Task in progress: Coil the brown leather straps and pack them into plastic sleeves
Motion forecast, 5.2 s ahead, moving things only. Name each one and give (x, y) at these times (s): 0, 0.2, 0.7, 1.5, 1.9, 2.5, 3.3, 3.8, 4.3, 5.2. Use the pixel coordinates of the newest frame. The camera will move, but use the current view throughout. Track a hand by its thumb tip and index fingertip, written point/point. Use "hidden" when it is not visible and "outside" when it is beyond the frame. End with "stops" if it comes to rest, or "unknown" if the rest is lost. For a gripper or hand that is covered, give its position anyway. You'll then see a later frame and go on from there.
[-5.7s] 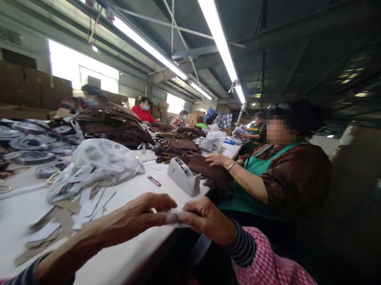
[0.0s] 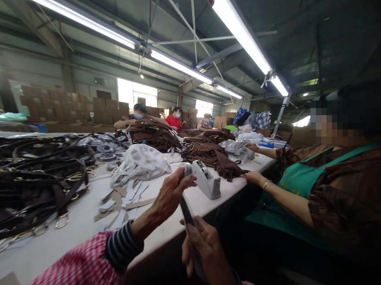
brown strap in translucent white sleeve: (186, 172) (181, 197) (189, 181) (169, 200) (174, 210) (163, 194) (160, 207) (171, 221) (167, 219) (162, 208)
left hand: (192, 175)/(191, 178) (191, 208)/(184, 212) (189, 165)/(201, 177) (179, 222)/(169, 216) unknown
right hand: (190, 223)/(181, 226) (216, 211)/(215, 192) (197, 198)/(186, 208) (194, 220)/(192, 202) (186, 200)/(187, 214) (168, 197)/(163, 191) (171, 204)/(172, 206) (176, 240)/(168, 216) (182, 219)/(167, 216) (145, 242)/(145, 239)

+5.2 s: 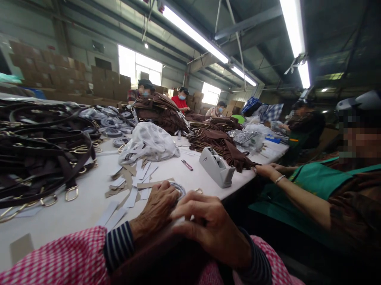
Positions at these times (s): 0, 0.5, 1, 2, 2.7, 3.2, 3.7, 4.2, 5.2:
brown strap in translucent white sleeve: (175, 192) (138, 151) (120, 143) (151, 166) (160, 179) (171, 186) (172, 193) stops
long cardboard strip: (153, 184) (153, 184) (146, 186) (169, 183) (167, 178) (176, 194) (178, 197) (175, 190) (176, 196)
left hand: (182, 207)/(177, 210) (139, 139)/(140, 143) (117, 128)/(120, 135) (153, 159)/(152, 169) unknown

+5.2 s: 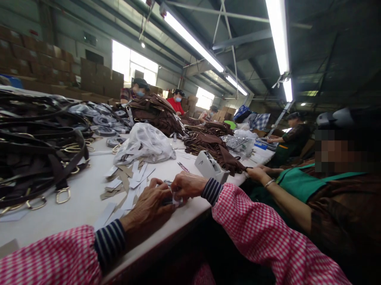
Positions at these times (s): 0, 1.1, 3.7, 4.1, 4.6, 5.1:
brown strap in translucent white sleeve: (171, 195) (163, 193) (167, 175) (167, 173) (167, 181) (170, 198)
long cardboard strip: (176, 198) (169, 191) (171, 174) (171, 172) (171, 172) (175, 187)
left hand: (179, 205)/(180, 201) (167, 183)/(166, 185) (173, 175)/(168, 180) (172, 175)/(168, 182) (171, 171)/(168, 182) (175, 193)/(169, 193)
right hand: (178, 198)/(176, 200) (180, 191)/(169, 175) (185, 177)/(186, 187) (174, 173)/(178, 183) (174, 177)/(177, 187) (180, 190)/(175, 183)

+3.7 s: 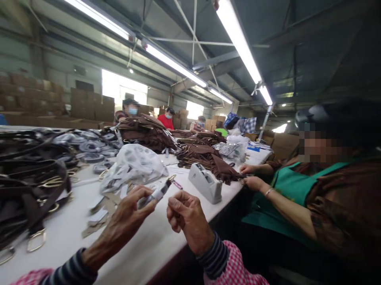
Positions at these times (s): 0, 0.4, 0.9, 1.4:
brown strap in translucent white sleeve: (153, 197) (152, 196) (153, 203) (157, 223)
long cardboard strip: (158, 195) (156, 194) (157, 193) (162, 210)
left hand: (159, 196)/(156, 202) (157, 197)/(154, 205) (156, 192)/(155, 205) (162, 217)/(157, 217)
right hand: (169, 198)/(173, 207) (160, 194)/(166, 204) (162, 198)/(166, 208) (167, 212)/(162, 205)

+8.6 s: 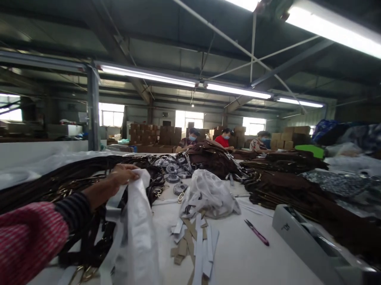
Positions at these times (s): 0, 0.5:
bunch of translucent white sleeves: (138, 222) (181, 187)
left hand: (146, 167)/(143, 165) (167, 171)/(165, 172)

